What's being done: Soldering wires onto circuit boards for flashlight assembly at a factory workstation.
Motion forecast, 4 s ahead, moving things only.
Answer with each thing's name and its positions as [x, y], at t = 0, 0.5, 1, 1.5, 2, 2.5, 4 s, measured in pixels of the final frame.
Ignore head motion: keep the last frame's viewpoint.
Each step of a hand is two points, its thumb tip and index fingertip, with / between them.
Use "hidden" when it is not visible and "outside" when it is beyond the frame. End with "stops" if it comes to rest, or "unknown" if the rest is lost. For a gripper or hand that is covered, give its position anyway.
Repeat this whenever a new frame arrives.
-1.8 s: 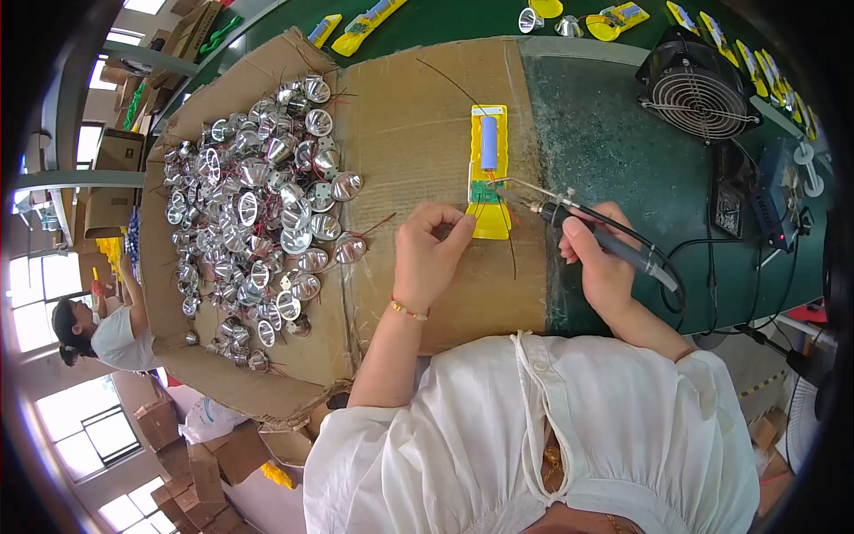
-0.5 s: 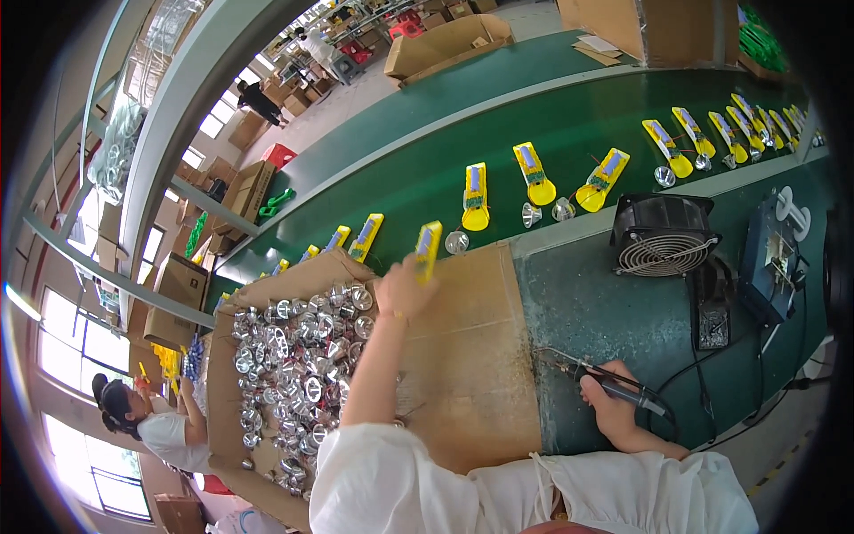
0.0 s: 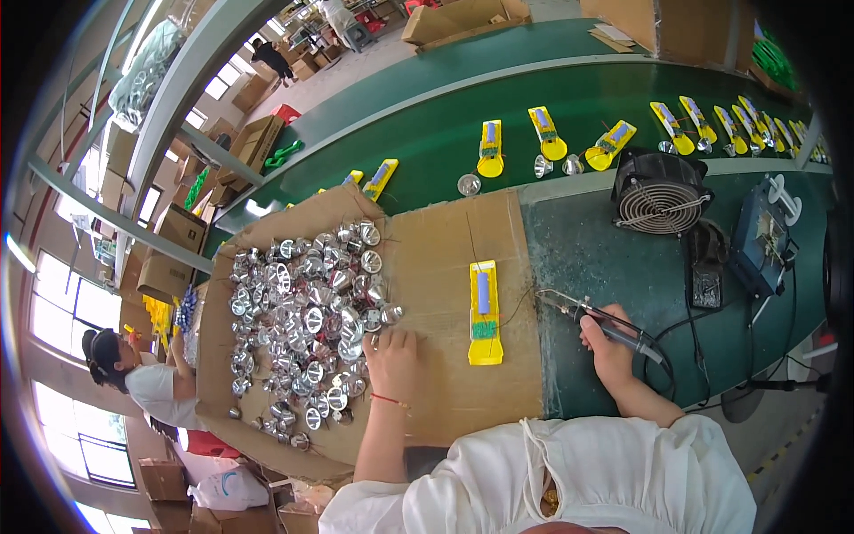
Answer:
soldering iron with solder feeder: [611, 328] [593, 360] [581, 363] [576, 358] [584, 356] [580, 356] [609, 332]
yellow flashlight body with battery: [484, 312] [484, 312] [484, 312] [484, 312] [484, 312] [484, 312] [470, 173]
silver reflector with wires: [390, 315] [462, 379] hidden hidden hidden hidden [456, 227]
left hand: [412, 342]/[408, 329] [462, 347]/[461, 342] [475, 348]/[471, 350] [477, 346]/[475, 349] [478, 346]/[475, 350] [481, 344]/[477, 345] [456, 190]/[449, 195]
right hand: [585, 317]/[590, 316] [566, 353]/[574, 350] [552, 358]/[560, 352] [545, 352]/[553, 349] [557, 347]/[565, 344] [553, 348]/[561, 345] [587, 325]/[593, 325]

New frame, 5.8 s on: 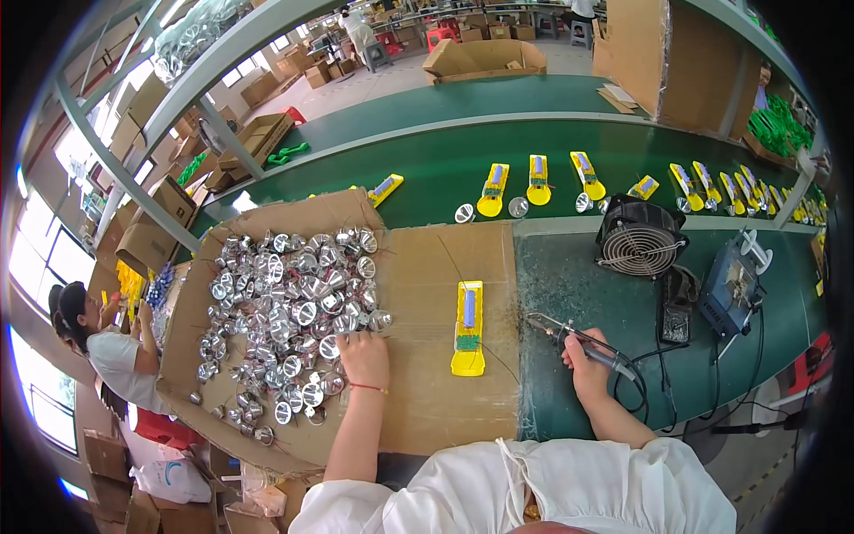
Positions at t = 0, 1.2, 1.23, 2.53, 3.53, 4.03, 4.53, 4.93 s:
soldering iron with solder feeder: [590, 350] [556, 374] [556, 374] [563, 372] [571, 364] [588, 362] [589, 365] [588, 377]
yellow flashlight body with battery: [468, 328] [468, 328] [468, 328] [468, 328] [468, 328] [468, 328] [466, 199] [489, 191]
yellow flashlight body with battery: [384, 190] [384, 190] [384, 190] [384, 190] [384, 190] [384, 190] [384, 190] [420, 185]
left hand: [371, 339]/[371, 343] [456, 358]/[453, 361] [456, 359]/[453, 362] [462, 354]/[457, 350] [461, 353]/[455, 357] [472, 356]/[443, 345] [472, 209]/[447, 217] [410, 198]/[394, 186]
right hand: [570, 335]/[573, 339] [525, 368]/[533, 363] [524, 367]/[532, 363] [533, 365]/[541, 361] [545, 354]/[549, 352] [567, 353]/[572, 350] [565, 356]/[570, 355] [559, 368]/[569, 362]

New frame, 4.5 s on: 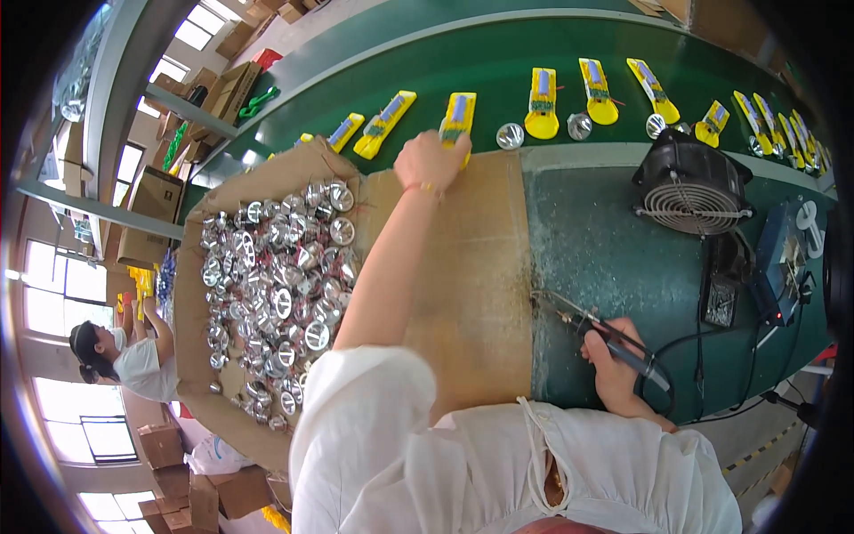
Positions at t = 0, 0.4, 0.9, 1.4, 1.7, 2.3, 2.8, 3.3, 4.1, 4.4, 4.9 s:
soldering iron with solder feeder: [617, 347] [614, 361] [616, 341] [620, 342] [623, 343] [574, 370] [576, 366] [593, 371] [580, 377] [573, 375] [570, 377]
yellow flashlight body with battery: [456, 127] [485, 121] stops
yellow flashlight body with battery: [384, 123] [396, 115] [472, 302] [472, 312] stops
silver reflector with wires: hidden hidden hidden hidden [358, 273] [458, 381] [460, 377] [458, 379] [443, 365] [459, 377] [462, 378]
left hand: [467, 136]/[437, 148] [393, 128]/[372, 116] [486, 315]/[455, 280] [345, 252]/[340, 251] [312, 292]/[319, 288] [468, 340]/[463, 340] [467, 334]/[461, 339] [459, 351]/[455, 353] [436, 342]/[437, 344] [459, 344]/[455, 343] [458, 343]/[455, 344]

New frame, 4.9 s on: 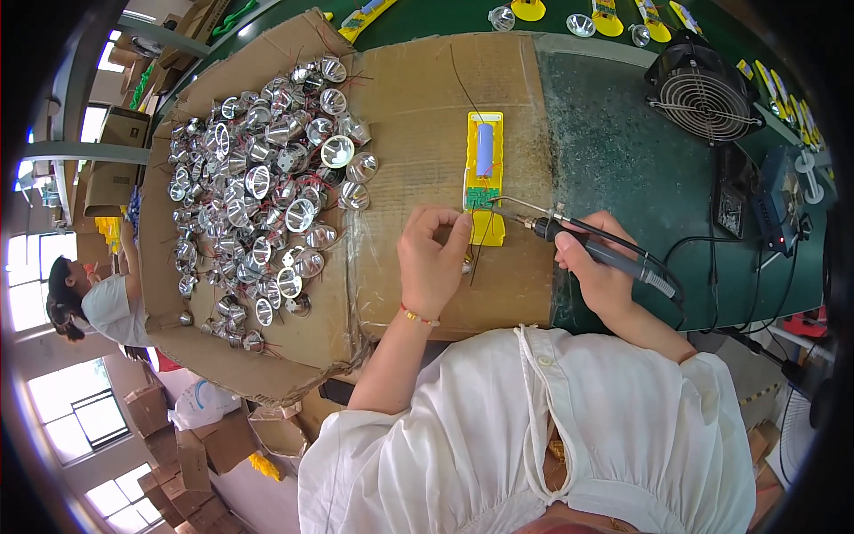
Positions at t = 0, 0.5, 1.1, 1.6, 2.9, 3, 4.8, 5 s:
soldering iron with solder feeder: [598, 251] [620, 250] [638, 230] [632, 226] [619, 201] [619, 198] [621, 191] [631, 201]
yellow flashlight body with battery: [484, 178] [484, 178] [464, 58] [428, 1] outside stops
silver reflector with wires: [466, 266] [472, 258] [467, 139] [464, 27] stops
left hand: [465, 217]/[461, 220] [458, 214]/[454, 218] [416, 99]/[406, 117] [389, 15]/[382, 16] [410, 38]/[395, 38] [411, 45]/[394, 45] [438, 142]/[406, 101] [423, 134]/[400, 121]
right hand: [558, 236]/[568, 232] [573, 229]/[578, 223] [622, 203]/[623, 202] [612, 202]/[614, 196] [607, 177]/[612, 168] [606, 174]/[610, 165] [612, 161]/[618, 154] [623, 174]/[625, 165]

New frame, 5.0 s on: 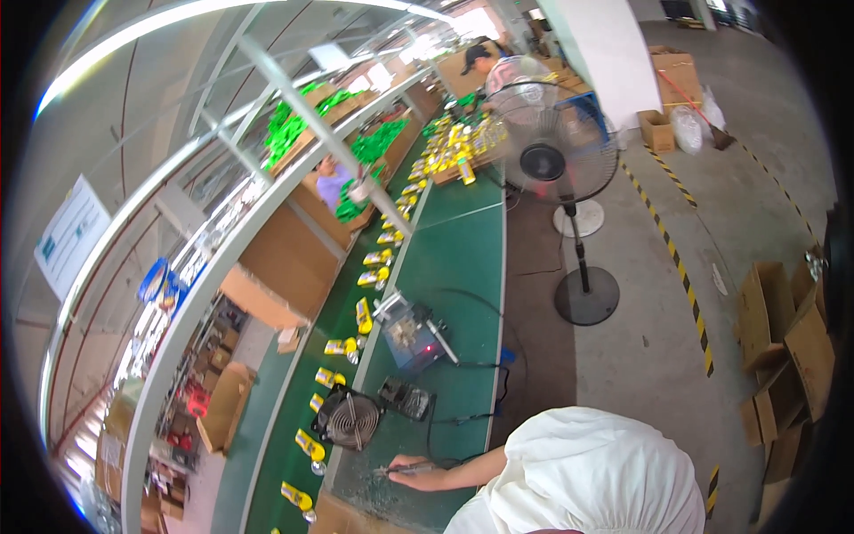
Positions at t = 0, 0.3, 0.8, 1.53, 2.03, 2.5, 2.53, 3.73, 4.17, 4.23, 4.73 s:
soldering iron with solder feeder: [414, 467] [423, 457] [421, 444] stops
right hand: [391, 475]/[392, 468] [401, 462]/[404, 459] [409, 449]/[409, 446] [405, 452]/[407, 450] stops

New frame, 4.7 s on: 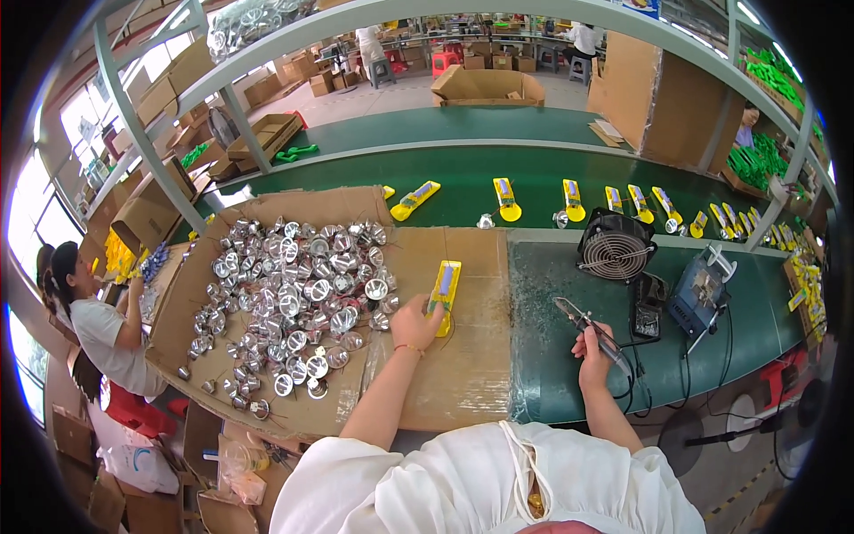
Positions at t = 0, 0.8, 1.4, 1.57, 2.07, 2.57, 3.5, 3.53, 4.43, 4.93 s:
soldering iron with solder feeder: [604, 343] [604, 344] [599, 343] [601, 344] [602, 345] [586, 363] [562, 377] stops
yellow flashlight body with battery: [442, 296] [451, 304] [491, 327] stops
silver reflector with wires: hidden hidden [382, 322] [382, 322] [388, 329] [451, 372] [460, 361] [461, 362] [464, 373] [464, 373]
left hand: [439, 302]/[429, 297] [449, 314]/[440, 307] [478, 343]/[466, 349] [402, 315]/[390, 319] [381, 321]/[374, 319] [455, 349]/[453, 351] [478, 358]/[473, 359] [478, 358]/[473, 360] [437, 353]/[437, 339] [481, 362]/[473, 354]
right hand: [590, 325]/[588, 324] [595, 332]/[595, 328] [588, 332]/[587, 326] [589, 333]/[587, 328] [590, 332]/[586, 327] [567, 362]/[573, 349] [540, 372]/[545, 368] [539, 373]/[544, 369] [559, 364]/[562, 362] [550, 369]/[555, 365]

